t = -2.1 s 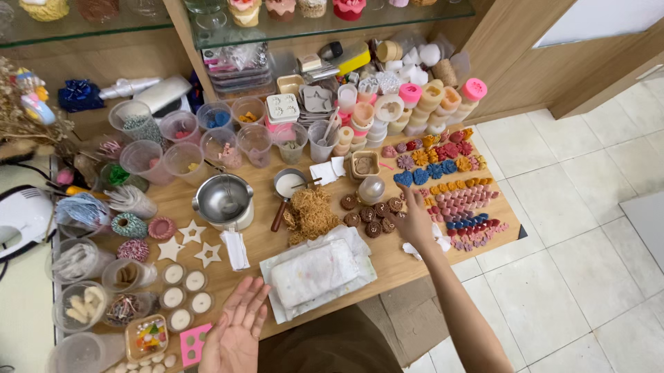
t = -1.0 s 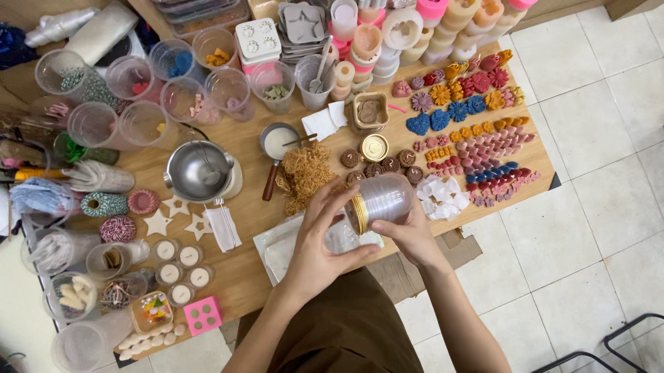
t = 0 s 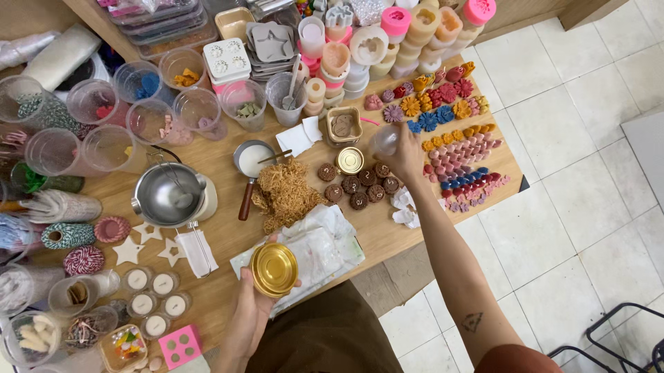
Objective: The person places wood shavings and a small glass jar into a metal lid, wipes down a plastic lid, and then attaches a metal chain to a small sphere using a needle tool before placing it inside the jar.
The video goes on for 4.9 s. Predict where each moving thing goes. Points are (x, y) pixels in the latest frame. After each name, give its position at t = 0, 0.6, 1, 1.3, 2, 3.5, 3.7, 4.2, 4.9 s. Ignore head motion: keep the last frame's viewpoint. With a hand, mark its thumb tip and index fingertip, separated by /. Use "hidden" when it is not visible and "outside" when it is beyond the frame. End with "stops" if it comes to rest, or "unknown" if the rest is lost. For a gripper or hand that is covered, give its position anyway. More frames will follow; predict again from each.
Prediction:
clear plastic dome: (387, 142) (374, 142) (365, 139) stops
gold metal lid: (274, 268) (289, 253) (298, 263) (287, 268) (255, 271) (275, 268) stops
gold metal lid: (305, 243) (301, 260) (299, 270) (283, 279) (379, 211) (341, 151) (340, 148) (338, 159) (338, 159)
small round brown candle: hidden hidden hidden hidden hidden (327, 184) (327, 184) (365, 176) (363, 221)
left hand: (245, 263)/(274, 241) (270, 256)/(283, 235) (283, 268)/(294, 250) (269, 277)/(277, 257) (251, 280)/(244, 252) (270, 299)/(250, 259) (262, 302)/(241, 262) (257, 307)/(231, 267) (255, 310)/(228, 272)
right hand: (377, 156)/(399, 123) (368, 161)/(392, 124) (298, 309)/(286, 246) (284, 318)/(268, 259) (364, 224)/(379, 196) (333, 190)/(330, 173) (333, 186)/(329, 175) (354, 195)/(361, 171) (357, 216)/(367, 186)

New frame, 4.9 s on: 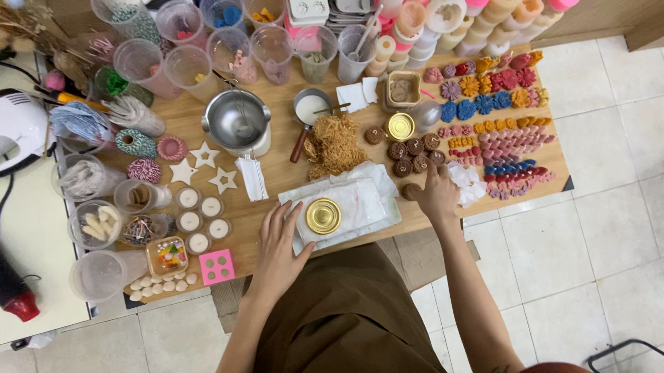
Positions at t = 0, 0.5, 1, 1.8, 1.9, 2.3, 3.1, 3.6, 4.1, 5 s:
pile of wood shavings: (334, 146) (327, 150) (350, 140) (324, 157) stops
small tuft of wood shavings: hidden hidden hidden (330, 181) (327, 186) (320, 183) (318, 191) (332, 188) (325, 199) (332, 223)
left hand: (313, 242)/(298, 203) (310, 235)/(297, 200) (343, 161)/(333, 139) (317, 183)/(318, 171) (316, 183)/(318, 173) (319, 185)/(321, 177) (322, 204)/(321, 191) (309, 203)/(296, 187) (316, 213)/(314, 201) (327, 221)/(318, 199)
right hand: (405, 187)/(421, 160) (327, 134)/(329, 125) (385, 135)/(379, 132) (345, 179)/(343, 173) (343, 184)/(341, 178) (334, 195)/(341, 176) (335, 214)/(341, 186) (342, 203)/(344, 187) (332, 213)/(333, 203) (338, 224)/(334, 206)

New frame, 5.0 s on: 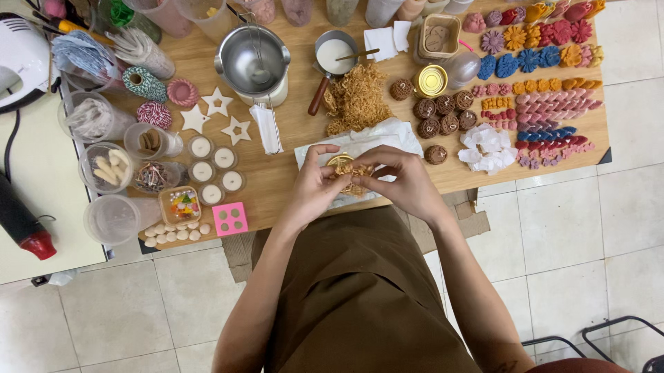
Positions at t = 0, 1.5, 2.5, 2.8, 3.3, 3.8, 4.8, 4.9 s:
left hand: (348, 172)/(338, 149) (341, 186)/(334, 170) (341, 185)/(340, 176) (339, 183)/(337, 170) (340, 185)/(343, 165) (340, 184)/(345, 166) (336, 181)/(334, 166) (336, 180)/(336, 172)
right hand: (361, 176)/(358, 156) (349, 172)/(360, 161) (357, 174)/(362, 148) (354, 177)/(349, 163) (370, 177)/(371, 158) (361, 183)/(358, 164) (353, 180)/(347, 160) (352, 186)/(345, 163)

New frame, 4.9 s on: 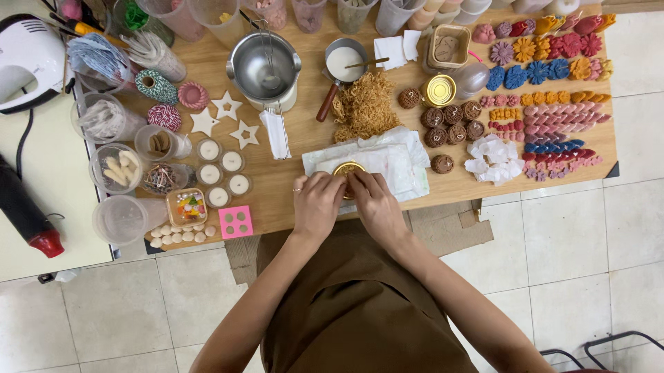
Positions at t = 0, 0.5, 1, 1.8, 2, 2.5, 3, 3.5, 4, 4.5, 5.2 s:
left hand: (343, 188)/(343, 180) (340, 186)/(341, 175) (341, 187)/(343, 173) (348, 193)/(345, 172) (343, 191)/(341, 177) (342, 195)/(343, 186) (338, 193)/(331, 168) (268, 156)/(252, 154) (282, 137)/(292, 135) (282, 128)/(295, 130) (280, 127)/(292, 122)
right hand: (359, 194)/(352, 171) (353, 188)/(350, 169) (355, 186)/(352, 176) (359, 185)/(354, 174) (360, 185)/(357, 172) (363, 181)/(357, 165) (365, 183)/(356, 164) (379, 144)/(378, 125) (326, 107)/(332, 116) (330, 103)/(339, 115) (327, 109)/(329, 116)

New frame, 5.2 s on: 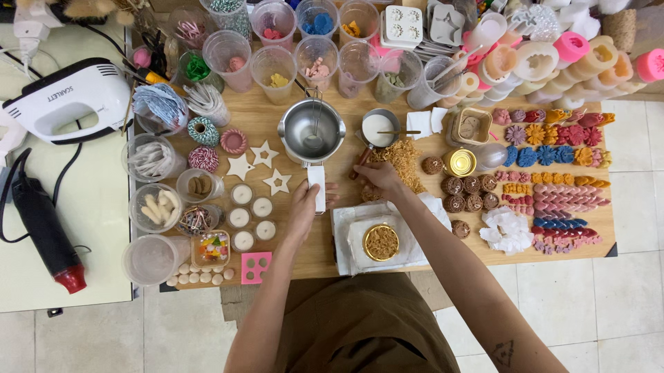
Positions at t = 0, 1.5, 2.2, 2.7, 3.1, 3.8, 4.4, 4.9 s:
steel melting pot with white handle: (311, 131) (216, 160) (232, 171) (281, 159) (361, 135) (401, 154) (400, 128) (393, 123)
small wooden-handled saucepan of white wax: (380, 128) (313, 130) stops
white paper square: hidden (382, 128) (382, 128) (382, 128) (382, 128) (382, 128) (382, 128) (374, 147)
white paper square: (418, 124) (418, 124) (418, 124) (418, 124) (418, 124) (425, 124) (439, 128) (436, 130)
left hand: (315, 184)/(326, 180) (238, 231)/(248, 215) (244, 254)/(252, 236) (278, 247)/(288, 234) (334, 220)/(348, 212) (377, 201)/(388, 199) (365, 160)/(372, 162) (361, 140)/(356, 133)
right hand: (357, 168)/(357, 174) (305, 186)/(310, 184) (436, 127)/(451, 117) (443, 116)/(447, 108) (385, 169)/(388, 149) (410, 154)/(411, 129) (421, 143)/(428, 132) (421, 143)/(430, 134)

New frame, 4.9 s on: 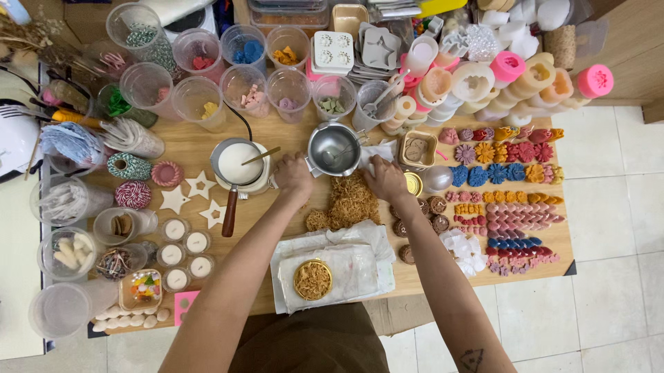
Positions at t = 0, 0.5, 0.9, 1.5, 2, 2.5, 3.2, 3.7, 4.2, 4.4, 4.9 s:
white paper square: (302, 180) (282, 211) (259, 248) (221, 269) (239, 254) (266, 220) (442, 196) (547, 156) (607, 95) (542, 95) (421, 86)
left hand: (302, 168)/(298, 161) (312, 191)/(304, 163) (249, 259)/(235, 229) (213, 266)/(218, 258) (234, 258)/(243, 260) (215, 266)/(213, 258) outside outside outside outside outside
right hand: (363, 168)/(373, 158) (388, 172)/(384, 171) (277, 244)/(273, 218) (226, 283)/(234, 233) (252, 246)/(257, 246) (281, 207)/(296, 204) (449, 190)/(457, 178) (557, 146)/(574, 135) (630, 92)/(646, 89) (569, 80)/(593, 78) (445, 74)/(466, 73)

